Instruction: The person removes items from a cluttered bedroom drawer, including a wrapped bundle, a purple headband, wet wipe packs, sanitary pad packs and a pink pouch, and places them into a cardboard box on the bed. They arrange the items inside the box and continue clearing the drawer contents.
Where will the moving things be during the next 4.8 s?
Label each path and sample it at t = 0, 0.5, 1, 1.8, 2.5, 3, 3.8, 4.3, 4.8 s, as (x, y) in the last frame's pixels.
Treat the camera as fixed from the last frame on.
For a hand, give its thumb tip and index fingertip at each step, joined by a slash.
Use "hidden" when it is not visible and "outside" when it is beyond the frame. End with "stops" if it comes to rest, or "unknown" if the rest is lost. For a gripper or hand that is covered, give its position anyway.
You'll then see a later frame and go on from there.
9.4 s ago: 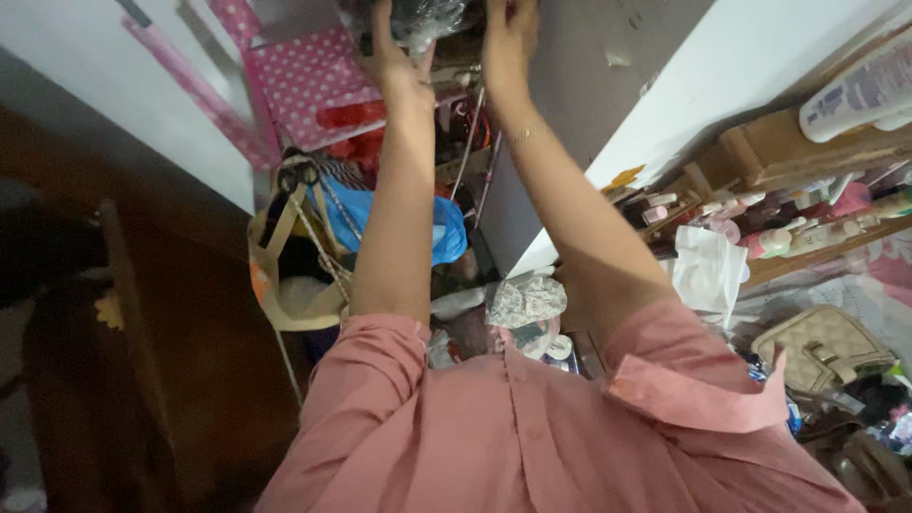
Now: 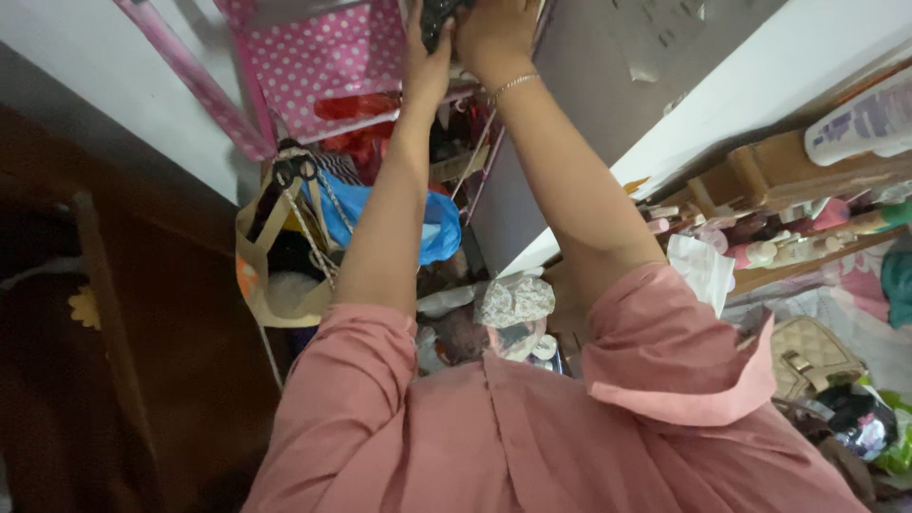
left hand: outside outside (528, 43)/(504, 10) (847, 407)/(834, 383) (885, 466)/(864, 420) outside outside outside outside

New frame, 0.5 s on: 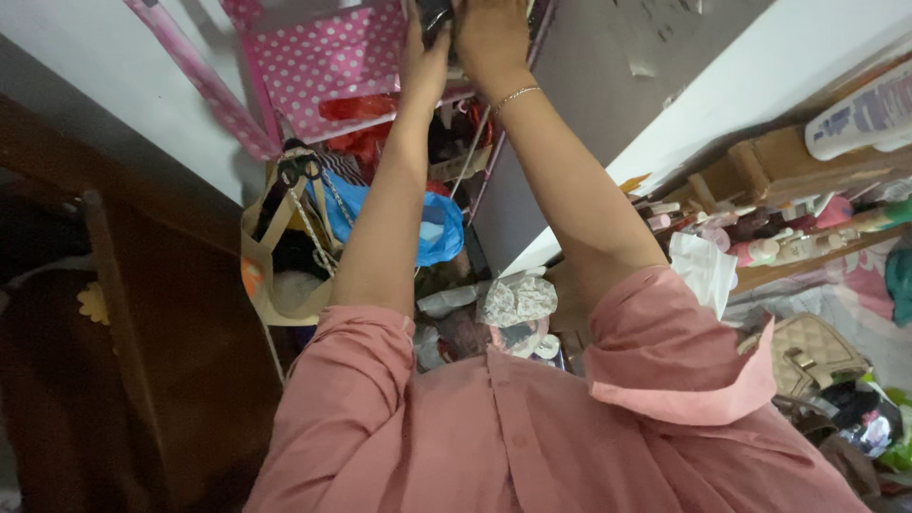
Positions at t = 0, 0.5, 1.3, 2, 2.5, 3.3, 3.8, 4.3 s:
left hand: outside (530, 38)/(506, 7) (851, 402)/(838, 378) (890, 463)/(869, 417) outside outside outside outside

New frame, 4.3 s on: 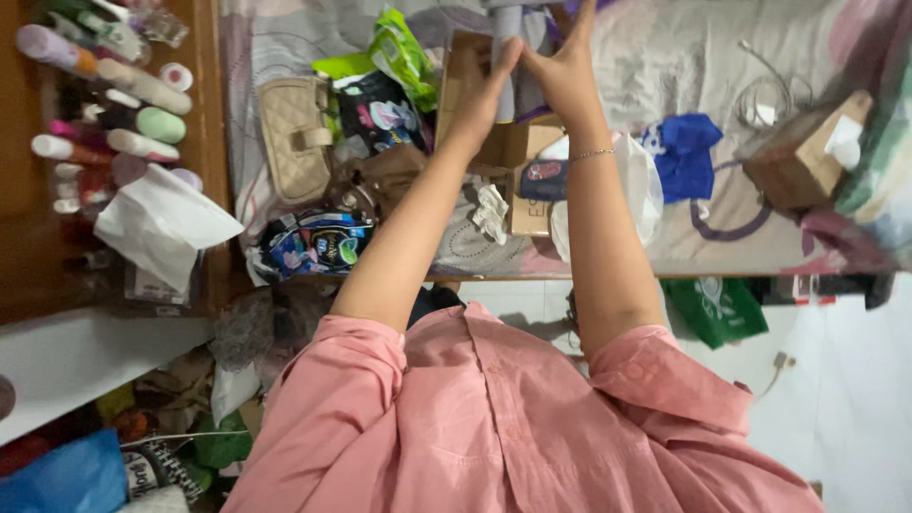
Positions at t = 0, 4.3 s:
purple pedal resistance band with grey handles: (534, 31) (264, 223)
left hand: (521, 39)/(506, 35) (165, 224)/(186, 195)
right hand: (507, 34)/outside (246, 271)/(266, 238)

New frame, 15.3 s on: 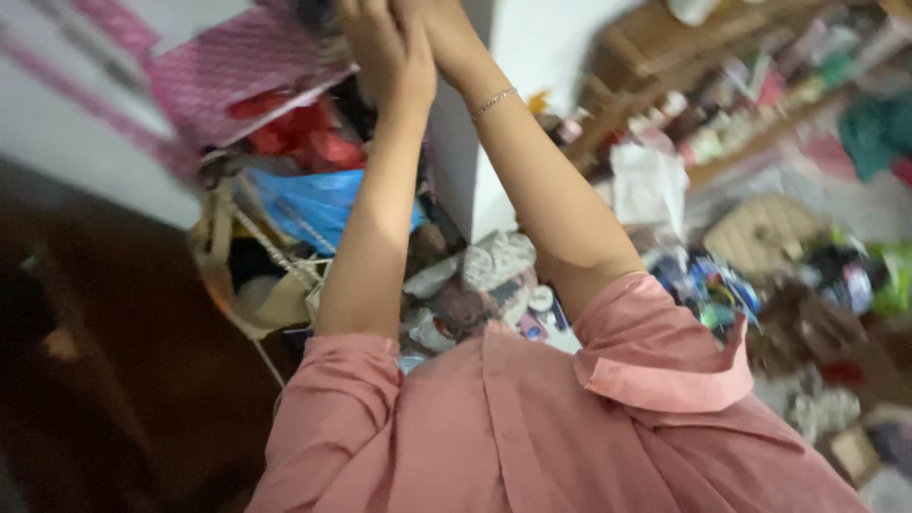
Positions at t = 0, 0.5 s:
right hand: (377, 4)/(381, 11) (706, 159)/(690, 154)

